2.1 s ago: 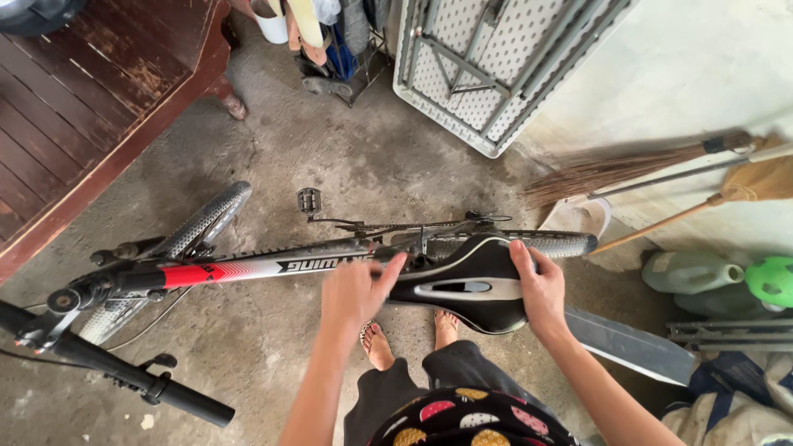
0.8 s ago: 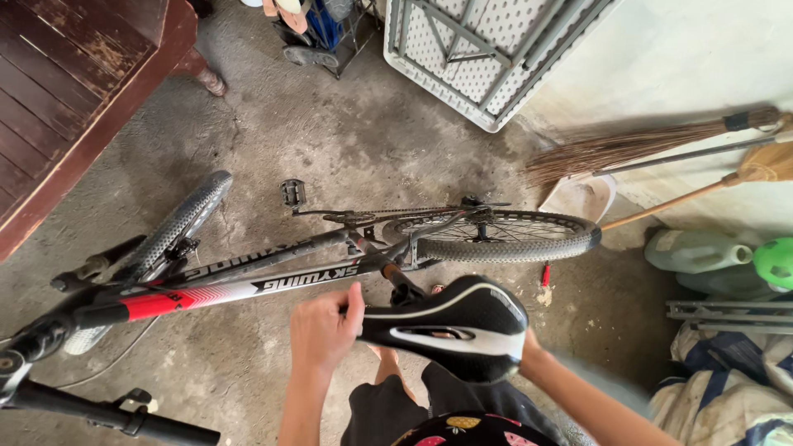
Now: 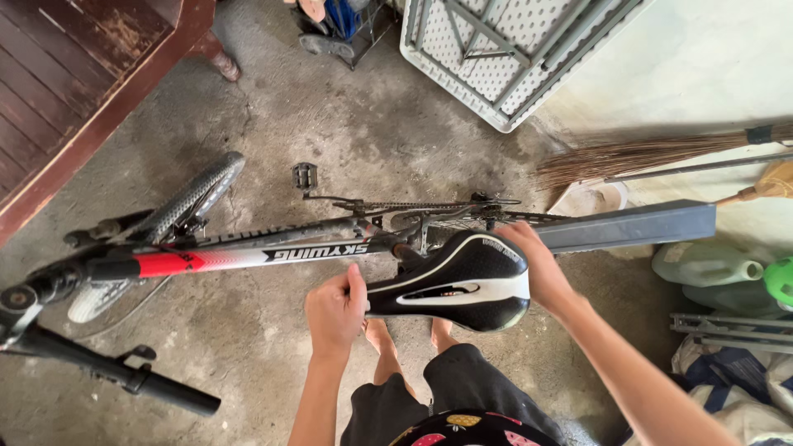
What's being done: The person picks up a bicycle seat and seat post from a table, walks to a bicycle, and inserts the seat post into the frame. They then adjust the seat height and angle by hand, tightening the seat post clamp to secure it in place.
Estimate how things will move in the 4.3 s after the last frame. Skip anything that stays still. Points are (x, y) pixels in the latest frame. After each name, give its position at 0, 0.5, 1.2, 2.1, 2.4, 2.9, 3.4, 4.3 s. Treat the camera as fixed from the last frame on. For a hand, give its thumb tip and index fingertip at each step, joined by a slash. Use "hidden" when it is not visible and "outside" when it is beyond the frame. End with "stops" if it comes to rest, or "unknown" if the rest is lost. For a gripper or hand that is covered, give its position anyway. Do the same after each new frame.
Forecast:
black and white bicycle seat with post: (456, 285) (452, 286) (450, 277) (460, 270) (459, 270) (459, 260) (465, 265) (465, 265)
red, white and black Skywing bicycle: (312, 253) (300, 253) (299, 266) (302, 259) (311, 258) (328, 251) (330, 242) (323, 241)
gray rear bicycle fender: (619, 228) (609, 295) (565, 333) (576, 305) (594, 304) (609, 295) (573, 277) (570, 232)
left hand: (354, 267)/(359, 295) (369, 237)/(366, 265) (359, 249)/(363, 275) (370, 242)/(369, 268) (364, 242)/(363, 267) (362, 248)/(370, 274) (367, 251)/(368, 277) (368, 252)/(367, 281)
right hand: (496, 247)/(491, 234) (506, 273)/(499, 282) (508, 261)/(494, 267) (465, 266)/(466, 250) (560, 262)/(513, 267) (502, 227)/(513, 229) (462, 260)/(461, 245) (471, 251)/(470, 219)

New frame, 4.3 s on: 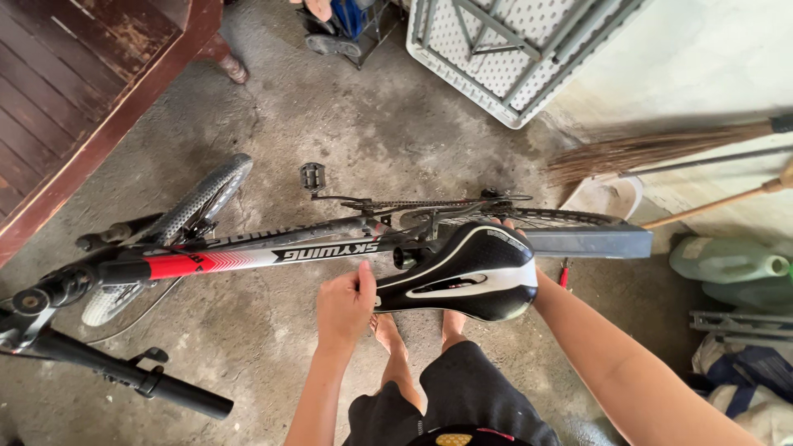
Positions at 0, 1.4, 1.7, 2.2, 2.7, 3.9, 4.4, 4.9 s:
left hand: (367, 263)/(366, 292) (426, 284)/(389, 293) (426, 279)/(392, 287) (431, 267)/(388, 272) (434, 266)/(396, 279) (436, 240)/(397, 262) (404, 250)/(393, 279) (409, 239)/(391, 268)
right hand: (475, 260)/(474, 228) (518, 257)/(508, 259) (522, 258)/(511, 259) (530, 281)/(511, 284) (534, 277)/(514, 281) (520, 237)/(525, 238) (501, 243)/(510, 249) (511, 250)/(509, 265)

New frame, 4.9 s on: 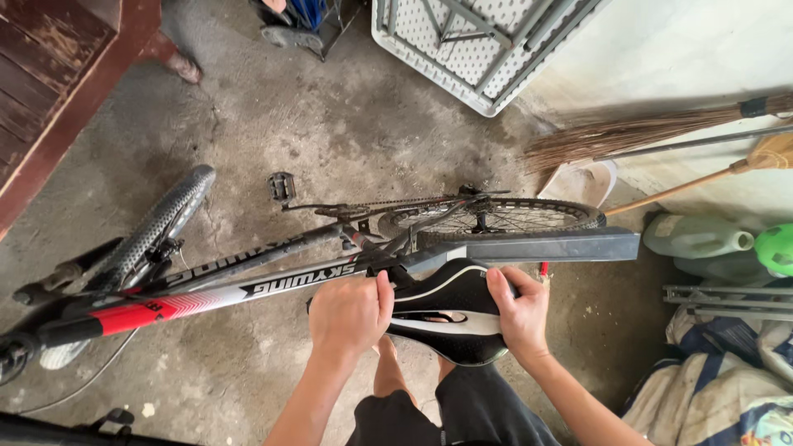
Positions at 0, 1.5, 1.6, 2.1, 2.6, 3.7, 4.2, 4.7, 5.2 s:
black and white bicycle seat with post: (440, 313) (413, 328) (413, 328) (413, 328) (413, 328) (419, 300) (413, 298) (404, 308) (396, 305)
red, white and black Skywing bicycle: (297, 280) (287, 285) (287, 285) (282, 278) (276, 276) (260, 300) (257, 303) (246, 296) (233, 282)
gray rear bicycle fender: (545, 248) (555, 247) (564, 240) (551, 250) stops
left hand: (385, 277)/(369, 307) (361, 281)/(363, 272) (362, 283)/(364, 273) (361, 281)/(363, 272) (353, 275)/(357, 265) (270, 266)/(301, 280) (262, 286)/(294, 301) (252, 282)/(286, 300) (231, 283)/(285, 282)
right hand: (490, 273)/(490, 286) (435, 275)/(429, 249) (437, 270)/(429, 244) (397, 234)/(399, 243) (381, 240)/(386, 247) (463, 260)/(462, 258) (455, 250)/(459, 260) (394, 229)/(396, 236) (392, 228)/(394, 236)

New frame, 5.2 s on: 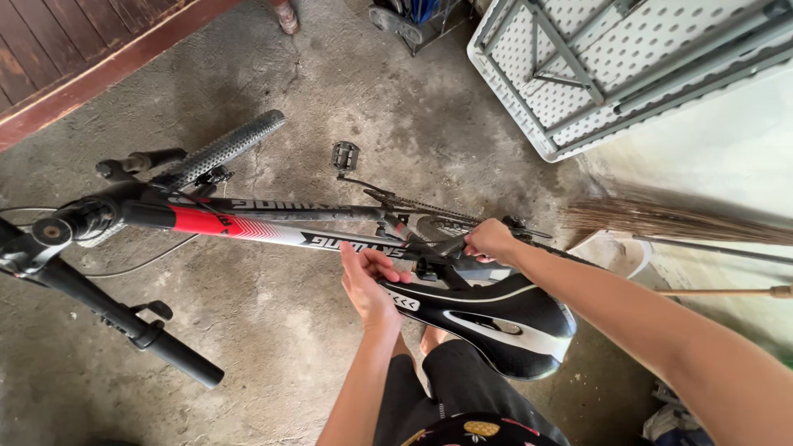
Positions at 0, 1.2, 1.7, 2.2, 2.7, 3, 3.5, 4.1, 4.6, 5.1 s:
black and white bicycle seat with post: (491, 322) (479, 339) (476, 332) (486, 331) (485, 322) stops
red, white and black Skywing bicycle: (337, 244) (351, 248) (357, 254) (366, 256) (344, 255) (339, 253) (339, 256) (345, 251) (355, 244) (359, 249)
gray rear bicycle fender: (580, 263) (580, 263) (580, 263) (580, 263) (580, 263) (580, 263) (580, 263) (653, 294) (660, 310) (695, 307)
small black clamp knob: hidden (496, 271) (559, 309) (560, 304) hidden hidden hidden hidden hidden hidden
left hand: (337, 245)/(385, 261) (314, 272)/(356, 287) (324, 264)/(362, 280) (340, 260)/(363, 281) (394, 263)/(395, 258) (431, 268)/(419, 261) (432, 268)/(411, 267) (422, 268)/(421, 276) (433, 276)/(433, 264) (431, 276)/(435, 265)
right hand: (467, 238)/(466, 247) (484, 239)/(470, 260) (528, 296)/(530, 300) (531, 291)/(531, 294) (517, 264)/(500, 279) (463, 254)/(462, 265) (445, 257)/(457, 264) (474, 300)/(469, 276) (470, 299)/(472, 280) (524, 302)/(525, 287)

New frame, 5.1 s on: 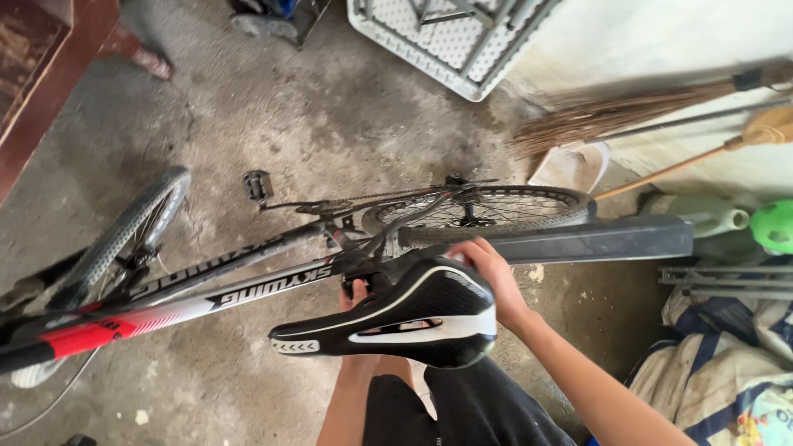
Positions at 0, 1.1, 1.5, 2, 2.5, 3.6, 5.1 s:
red, white and black Skywing bicycle: (270, 289) (278, 281) (280, 280) (275, 286) (259, 289) (236, 293) (255, 287)
gray rear bicycle fender: (576, 242) (531, 227) (533, 229) (541, 236) (522, 242) hidden hidden
small black clamp knob: hidden (546, 264) (551, 262) (566, 282) (379, 232) hidden hidden
left hand: (356, 284)/(360, 269) (361, 282)/(367, 267) (367, 280)/(362, 264) (368, 277)/(364, 263) (353, 281)/(344, 270) stops
right hand: (457, 272)/(454, 256) (544, 237)/(537, 240) (554, 235)/(544, 242) (551, 252)/(543, 272) (381, 246)/(373, 226) (346, 293)/(333, 268) (349, 278)/(334, 283)

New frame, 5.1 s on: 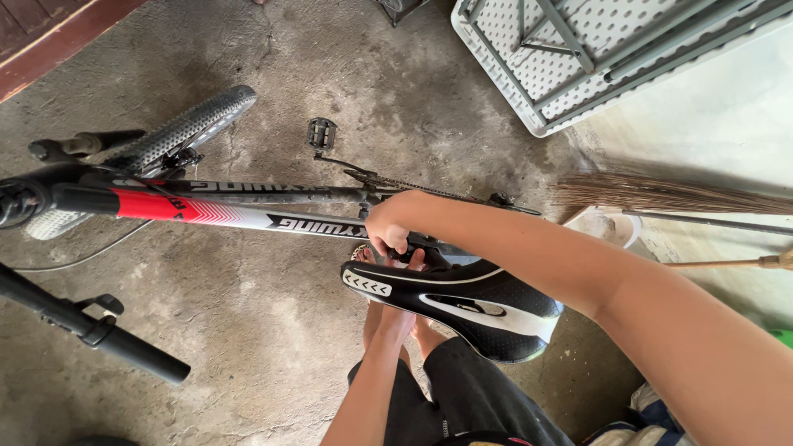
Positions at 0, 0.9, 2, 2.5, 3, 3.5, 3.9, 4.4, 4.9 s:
red, white and black Skywing bicycle: (320, 227) (322, 225) (329, 229) (338, 232) (368, 229) stops
gray rear bicycle fender: hidden (667, 293) (664, 309) (646, 314) (645, 310) (677, 318) (655, 301) (630, 294) (645, 302)
small black clamp knob: hidden hidden hidden hidden hidden hidden (458, 246) (464, 254) (474, 247)
left hand: (416, 256)/(403, 239) (416, 263)/(398, 241) (424, 252)/(426, 245) (447, 248)/(447, 236) (452, 242)/(444, 243) (447, 255)/(453, 221) (470, 262)/(476, 238) (476, 267)/(486, 247) (469, 259)/(477, 234)
right hand: (406, 253)/(386, 253) (386, 256)/(391, 250) (591, 249)/(555, 229) (506, 281)/(496, 273) (508, 246)/(500, 240) (540, 252)/(531, 244) (549, 251)/(537, 248) (542, 260)/(539, 253) (550, 260)/(542, 252)

